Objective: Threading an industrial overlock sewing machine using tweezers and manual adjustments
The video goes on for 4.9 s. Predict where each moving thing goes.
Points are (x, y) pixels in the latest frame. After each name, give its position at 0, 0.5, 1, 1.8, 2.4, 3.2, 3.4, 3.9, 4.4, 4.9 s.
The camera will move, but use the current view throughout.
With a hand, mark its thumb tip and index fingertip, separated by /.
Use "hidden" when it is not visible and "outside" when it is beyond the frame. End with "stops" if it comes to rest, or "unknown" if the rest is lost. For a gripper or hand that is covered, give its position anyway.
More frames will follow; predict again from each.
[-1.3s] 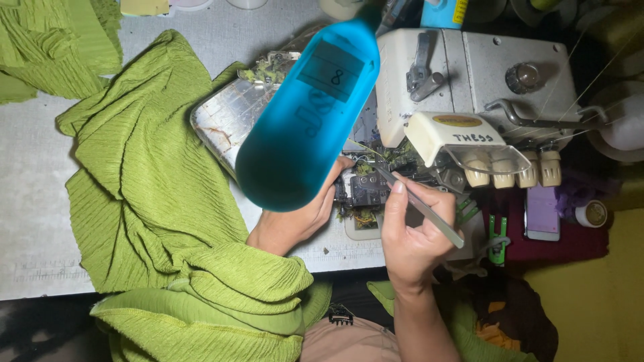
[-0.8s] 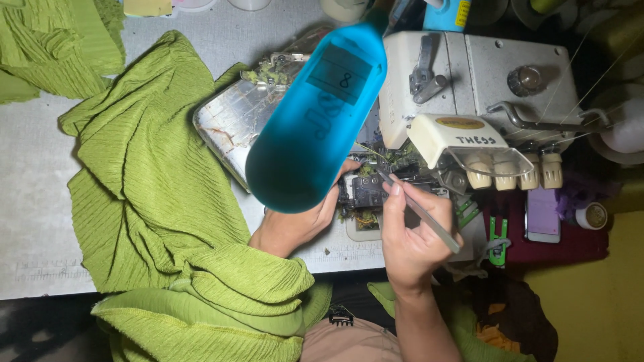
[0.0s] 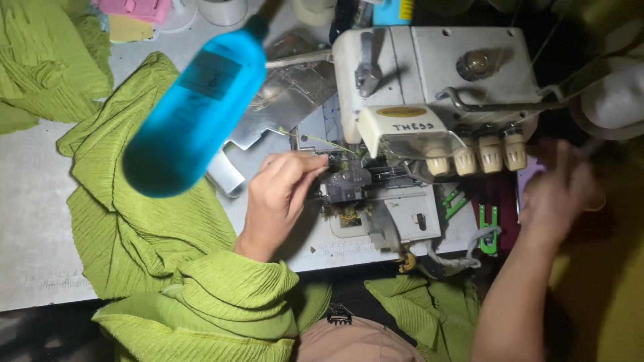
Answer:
metal tweezers: hidden hidden hidden (560, 179) (434, 210) (430, 218) (482, 248) (424, 225) (445, 231) (430, 219)
thin green thread: hidden hidden hidden hidden hidden hidden (421, 229) (386, 210) (386, 207) (408, 227)
left hand: (320, 169)/(322, 164) (316, 162)/(322, 158) (315, 163)/(323, 162) (307, 177)/(346, 160) (332, 175)/(332, 174) (332, 178)/(323, 178) (389, 207)/(403, 198) (441, 300)/(455, 293) (422, 266)/(411, 264) (395, 235)/(410, 231)
right hand: (561, 145)/(547, 153) (499, 115)/(500, 125) (493, 115)/(494, 115) (621, 152)/(583, 138) (416, 205)/(421, 200) (420, 213)/(415, 216) (454, 245)/(449, 244) (392, 238)/(384, 236) (443, 252)/(437, 250) (420, 210)/(395, 219)

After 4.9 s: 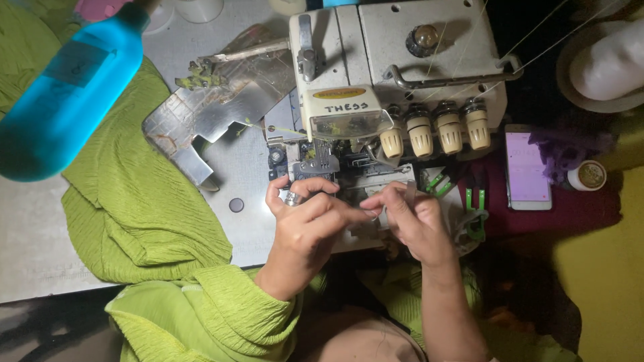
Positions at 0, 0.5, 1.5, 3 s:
metal tweezers: (396, 201) (392, 207) (418, 226) (397, 181)
thin green thread: (370, 209) (364, 210) (344, 195) (344, 164)
left hand: (350, 216)/(367, 212) (339, 213)/(354, 199) (342, 206)/(338, 216) (343, 206)/(342, 190)
right hand: (385, 193)/(364, 203) (367, 209)/(375, 229) (405, 227)/(406, 211) (380, 172)/(385, 171)

